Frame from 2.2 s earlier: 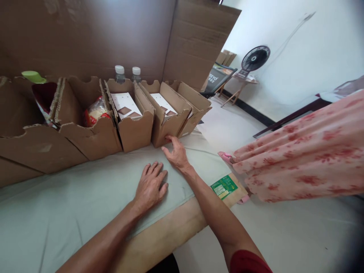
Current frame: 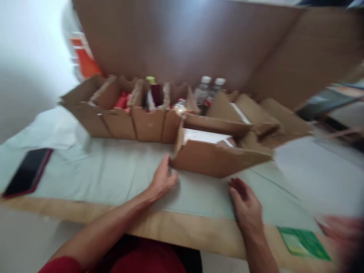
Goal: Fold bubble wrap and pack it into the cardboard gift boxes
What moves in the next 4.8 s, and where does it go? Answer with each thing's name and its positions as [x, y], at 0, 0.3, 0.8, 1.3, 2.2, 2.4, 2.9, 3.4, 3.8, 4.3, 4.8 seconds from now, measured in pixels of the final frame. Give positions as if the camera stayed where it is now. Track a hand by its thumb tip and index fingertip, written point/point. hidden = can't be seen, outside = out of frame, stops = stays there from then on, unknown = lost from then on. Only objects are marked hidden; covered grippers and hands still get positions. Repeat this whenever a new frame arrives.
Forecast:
cardboard box with white patterned carton: [216, 149] [209, 145] stops
bubble wrap strip: hidden hidden [60, 129] [51, 146] [151, 184] [155, 185] [150, 174] [149, 173] [149, 173] [147, 174] [141, 185]
left hand: [176, 174]/[172, 156] [158, 223]/[166, 197] [88, 190]/[94, 183] [87, 189]/[77, 174] [142, 184]/[143, 173] [142, 210]/[149, 191] [143, 188]/[144, 178] [138, 197]/[144, 192] [142, 187]/[143, 179] [139, 178]/[139, 170] [144, 194]/[144, 186]
right hand: [228, 186]/[230, 178] [193, 200]/[194, 190] [97, 161]/[85, 148] [75, 160]/[77, 153] [146, 257]/[152, 211] [150, 252]/[153, 208] [158, 214]/[153, 197] [155, 194]/[149, 191] [154, 195]/[150, 188] [151, 190]/[148, 182] [147, 199]/[148, 191]

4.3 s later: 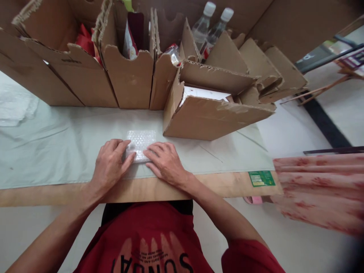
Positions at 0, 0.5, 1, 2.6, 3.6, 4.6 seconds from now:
cardboard box with white patterned carton: [210, 104] [210, 104] [210, 104] [210, 104] [154, 108] [218, 130]
bubble wrap strip: [140, 146] [136, 159] [154, 177] hidden [219, 118] [219, 118]
left hand: [132, 151]/[130, 143] [140, 168]/[139, 158] [154, 179]/[150, 170] [158, 154]/[156, 150] unknown
right hand: [147, 161]/[143, 154] [145, 171]/[145, 163] [157, 174]/[158, 161] [304, 96]/[292, 102] [204, 151]/[216, 131] [244, 158]/[235, 142]

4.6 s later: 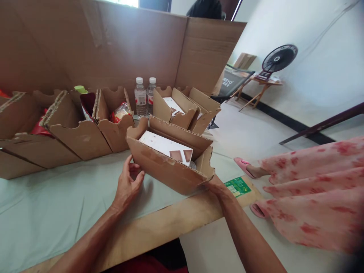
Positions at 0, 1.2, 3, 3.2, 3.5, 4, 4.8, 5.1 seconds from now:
cardboard box with white patterned carton: [169, 155] [147, 103] stops
left hand: [143, 170]/[132, 156] [149, 179]/[145, 162] [71, 221]/[82, 201] [64, 232]/[75, 210] [71, 233]/[78, 213] [104, 216]/[105, 207] [100, 221]/[102, 206] [67, 233]/[73, 214]
right hand: [191, 176]/[187, 162] [142, 149]/[139, 142] unknown

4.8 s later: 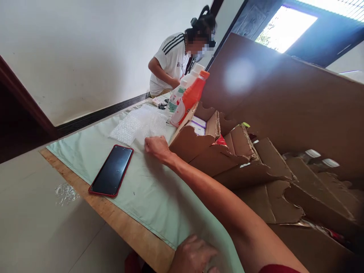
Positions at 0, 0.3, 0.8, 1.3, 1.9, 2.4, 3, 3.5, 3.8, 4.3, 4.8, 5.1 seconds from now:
cardboard box with rice cracker pack: [296, 224] [296, 224] [296, 224] [296, 224] [296, 224] [296, 232] [333, 252] stops
bubble wrap strip: [152, 133] [165, 115] [218, 228] outside outside outside outside outside outside outside [236, 251] [233, 247]
left hand: outside/[218, 258] [211, 272]/[218, 255] [155, 211]/[175, 199] [189, 232]/[189, 221] [222, 246]/[208, 207] [262, 248]/[242, 222] outside [210, 252]/[200, 232] [204, 248]/[196, 242] [221, 218]/[222, 196] [210, 272]/[199, 236] [202, 255]/[197, 222]
right hand: [147, 142]/[146, 145] [164, 102]/[162, 106] [244, 247]/[233, 251] outside outside outside/[306, 262] outside outside outside outside outside outside

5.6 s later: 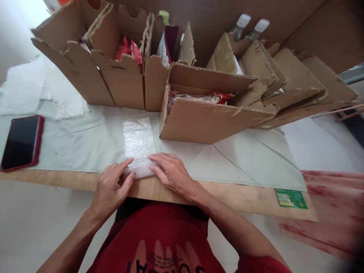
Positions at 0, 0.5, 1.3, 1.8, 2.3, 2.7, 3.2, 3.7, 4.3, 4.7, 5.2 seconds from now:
cardboard box with rice cracker pack: [208, 106] [208, 106] [208, 106] [208, 106] [208, 106] [208, 113] [206, 110] [163, 130] [172, 140] [183, 135] [223, 127]
bubble wrap strip: [139, 148] [142, 154] [140, 151] [140, 176] [312, 101] [239, 124] [201, 163] stops
left hand: [132, 172]/[135, 160] [131, 175]/[135, 163] [132, 155]/[128, 144] [138, 169]/[125, 150] [186, 125]/[200, 94] [188, 137]/[201, 130] unknown
right hand: [152, 167]/[147, 162] [149, 169]/[145, 166] [146, 168]/[143, 157] [151, 188]/[151, 157] [342, 113]/[319, 99] [243, 115]/[254, 124] [300, 118]/[295, 108] [205, 161]/[213, 135] [222, 179]/[217, 164] [220, 168]/[212, 145] [227, 162]/[220, 151]

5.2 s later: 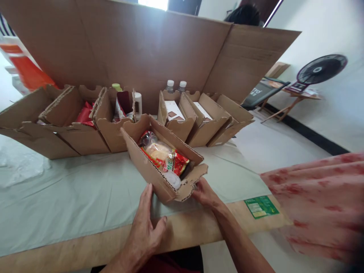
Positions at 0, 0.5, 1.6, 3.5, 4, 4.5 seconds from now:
cardboard box with rice cracker pack: [162, 159] [171, 157] [156, 117] stops
cardboard box with maroon pouch: [115, 120] [115, 120] [115, 120] [115, 227] [139, 179] [168, 152]
left hand: [159, 215]/[150, 184] [160, 207]/[153, 180] [149, 169]/[151, 159] unknown
right hand: [181, 187]/[178, 176] [182, 189]/[183, 192] [170, 171]/[165, 170] [143, 249]/[148, 212] [182, 192]/[187, 169] [188, 180]/[195, 164]

